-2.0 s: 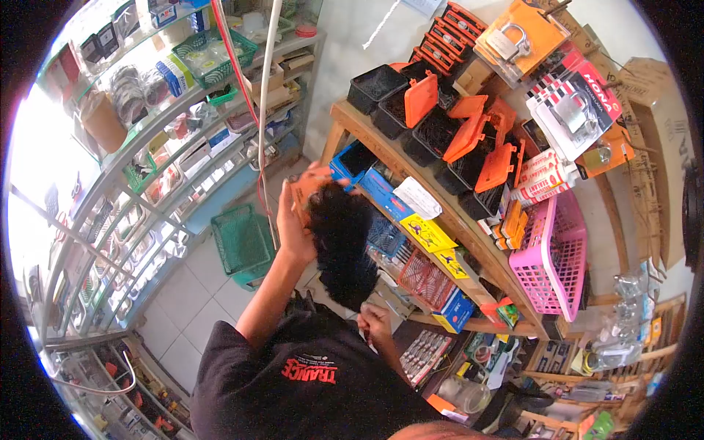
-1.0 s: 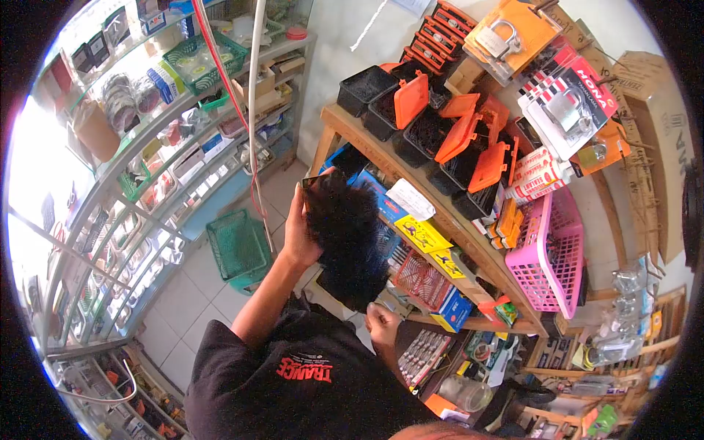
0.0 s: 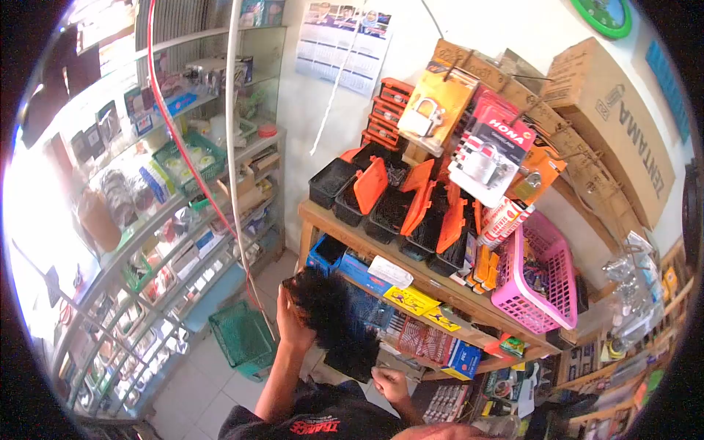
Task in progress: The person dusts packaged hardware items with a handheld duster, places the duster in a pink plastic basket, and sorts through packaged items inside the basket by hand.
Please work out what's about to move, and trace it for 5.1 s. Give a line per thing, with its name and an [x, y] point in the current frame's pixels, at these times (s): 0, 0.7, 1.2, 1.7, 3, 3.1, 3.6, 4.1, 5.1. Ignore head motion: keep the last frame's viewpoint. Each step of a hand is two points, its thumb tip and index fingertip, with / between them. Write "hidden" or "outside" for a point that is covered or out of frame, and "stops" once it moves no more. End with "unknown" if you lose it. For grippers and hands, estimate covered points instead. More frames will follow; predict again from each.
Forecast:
black feather duster with pink handle: [339, 330] [376, 351] [414, 356] [435, 367] [327, 402] [330, 412] outside outside outside
brass padlock in orange package: [292, 288] hidden hidden hidden hidden [289, 385] outside outside hidden
left hand: [284, 285]/[308, 270] [338, 310]/[362, 299] [386, 323]/[410, 311] [452, 323]/[468, 316] [287, 353]/[312, 345] [286, 367]/[312, 357] [313, 428]/[342, 423] [336, 437]/[358, 431] [335, 431]/[370, 420]
right hand: [373, 371]/[376, 385] [406, 387]/[407, 399] [437, 396]/[431, 395] [444, 415]/[433, 417] outside outside outside outside outside

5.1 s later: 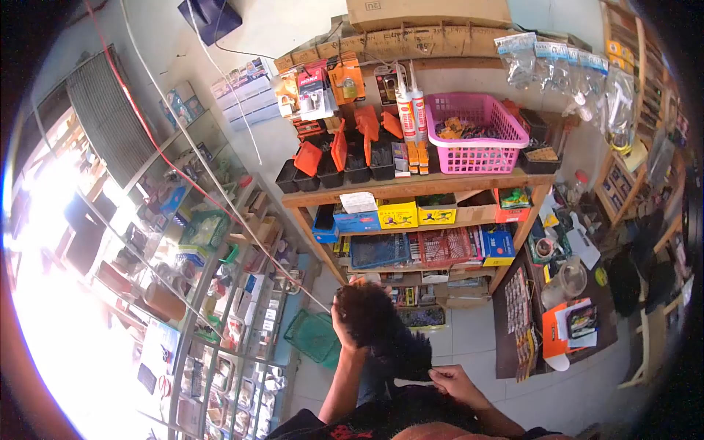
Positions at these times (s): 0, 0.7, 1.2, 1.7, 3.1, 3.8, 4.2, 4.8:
black feather duster with pink handle: [387, 335] [372, 320] [355, 323] [349, 307] [318, 298] [384, 279] [407, 278] [385, 278]
left hand: [338, 297]/[358, 279] [342, 286]/[353, 278] [318, 291]/[328, 282] [320, 272]/[329, 265] [282, 276]/[293, 267] [331, 260]/[343, 248] [356, 261]/[368, 250] [334, 269]/[345, 257]
right hand: [433, 371]/[438, 383] [414, 356]/[421, 370] [476, 374]/[484, 374] [430, 334]/[427, 344] [352, 331]/[363, 329] [433, 295]/[427, 298] [456, 293]/[452, 300] [434, 293]/[427, 290]

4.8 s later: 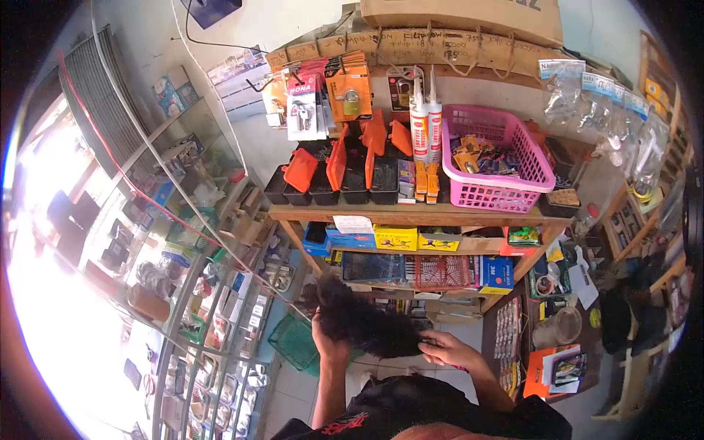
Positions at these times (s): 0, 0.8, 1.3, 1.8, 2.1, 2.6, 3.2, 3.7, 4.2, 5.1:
black feather duster with pink handle: [372, 327] [389, 320] [413, 296] [403, 267] [375, 276] [393, 277] [368, 288] [377, 270] [362, 276] [371, 266]
brass padlock in orange package: hidden [340, 275] [369, 277] [355, 241] [346, 212] [345, 234] [325, 230] [337, 255] [307, 255] [307, 249]
left hand: [317, 310]/[331, 297] [319, 291]/[343, 265] [348, 256]/[375, 236] [342, 224]/[363, 209] [322, 219]/[349, 201] [324, 228]/[346, 213] [305, 240]/[335, 221] [320, 246]/[334, 233] [296, 244]/[312, 222] [286, 239]/[308, 222]
right hand: [422, 348]/[415, 341] [449, 347]/[443, 340] [454, 340]/[452, 333] [433, 322]/[434, 316] [422, 315]/[423, 311] [417, 328]/[417, 330] [406, 327]/[408, 327] [405, 320]/[403, 322] [400, 325]/[399, 323] [404, 326]/[412, 337]

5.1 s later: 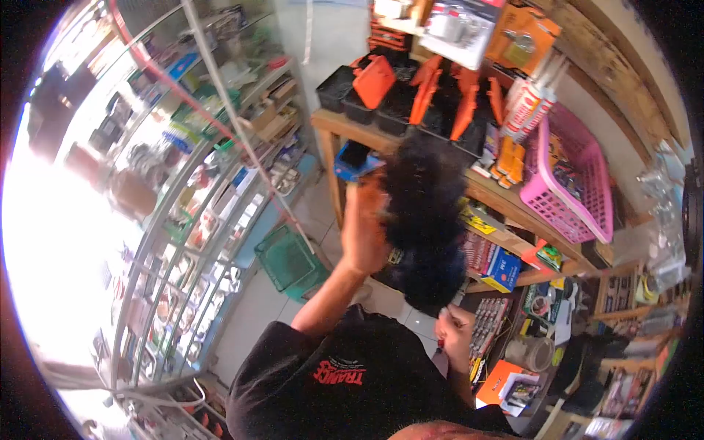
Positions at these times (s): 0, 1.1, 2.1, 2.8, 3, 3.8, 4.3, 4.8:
black feather duster with pink handle: [427, 233] [388, 250] [407, 230] [462, 268] [491, 263] [585, 178] stops
brass padlock in orange package: [377, 198] [340, 166] hidden hidden [470, 284] [391, 218] [370, 194] [477, 136]
left hand: [356, 176]/[387, 159] [327, 171]/[363, 153] [400, 222]/[430, 219] [468, 271]/[482, 266] [471, 260]/[485, 259] [372, 191]/[403, 199] [370, 173]/[372, 178] [483, 112]/[470, 99]
right hand: [438, 316]/[442, 329] [433, 311]/[440, 327] [439, 293]/[438, 303] [487, 338]/[478, 340] [504, 341]/[496, 343] [612, 207]/[608, 198] [541, 170]/[548, 151] [483, 166]/[491, 153]

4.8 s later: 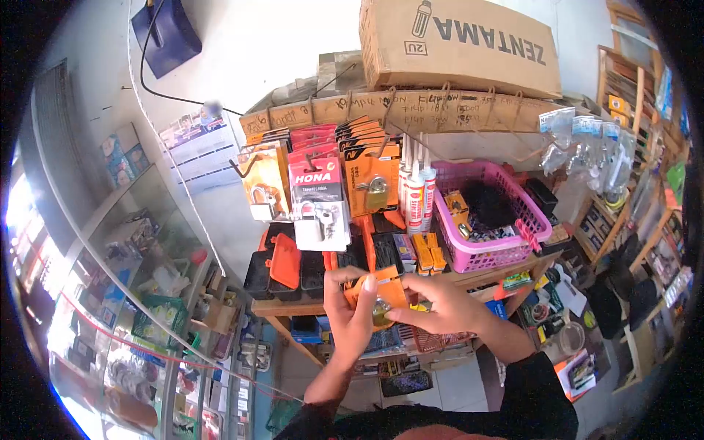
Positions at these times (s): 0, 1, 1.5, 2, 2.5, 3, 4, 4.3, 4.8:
black feather duster with pink handle: [492, 209] [492, 209] [492, 209] [495, 206] [492, 192] [496, 190] [505, 188] [512, 249] [463, 331]
brass padlock in orange package: [377, 297] [381, 186] stops
small orange packaged hardware item: hidden hidden hidden hidden hidden hidden [477, 254] [417, 394] [395, 418]
left hand: [370, 280]/[356, 273] [404, 279]/[347, 213] [433, 308]/[405, 257] [507, 217]/[503, 206] [456, 207]/[453, 193] [451, 209]/[454, 189] [477, 254]/[469, 238] [420, 388]/[418, 382] [390, 406]/[402, 405]
right hand: [393, 317]/[396, 297] [403, 193]/[393, 182] [436, 221]/[430, 204] [525, 228]/[522, 223] [530, 212]/[524, 208] [536, 206]/[530, 204] [545, 254]/[544, 237] [517, 337]/[522, 316] [469, 397]/[460, 407]

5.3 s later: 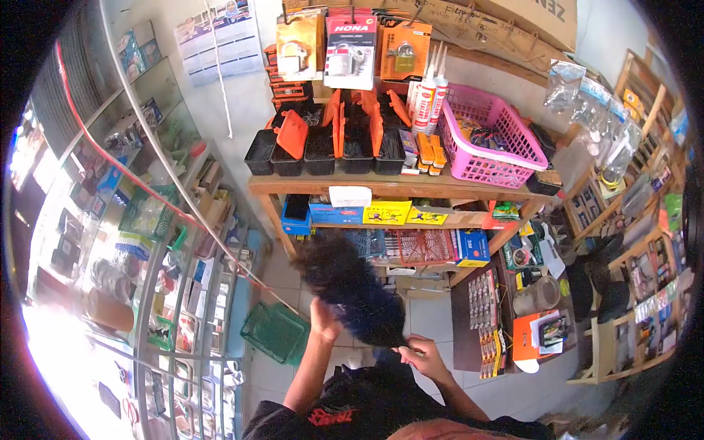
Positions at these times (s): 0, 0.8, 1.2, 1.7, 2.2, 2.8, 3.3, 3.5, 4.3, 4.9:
black feather duster with pink handle: [357, 297] [327, 325] [321, 342] [305, 359] [299, 355] [315, 343] [313, 343] [319, 327] [333, 317] [308, 356]
left hand: [320, 290]/[333, 285] [280, 291]/[295, 280] [273, 309]/[286, 301] [245, 335]/[255, 329] [244, 334]/[254, 326] [270, 321]/[278, 313] [262, 320]/[268, 313] [269, 299]/[275, 292] [265, 295]/[290, 281] [259, 332]/[278, 316]
right hand: [402, 348]/[400, 351] [381, 359]/[377, 358] [422, 229]/[419, 220] [422, 34]/[435, 21] [426, 23]/[424, 20] [428, 29]/[431, 20] [369, 328]/[361, 318] [365, 346]/[362, 347] [374, 349]/[375, 355] [365, 364]/[358, 357]

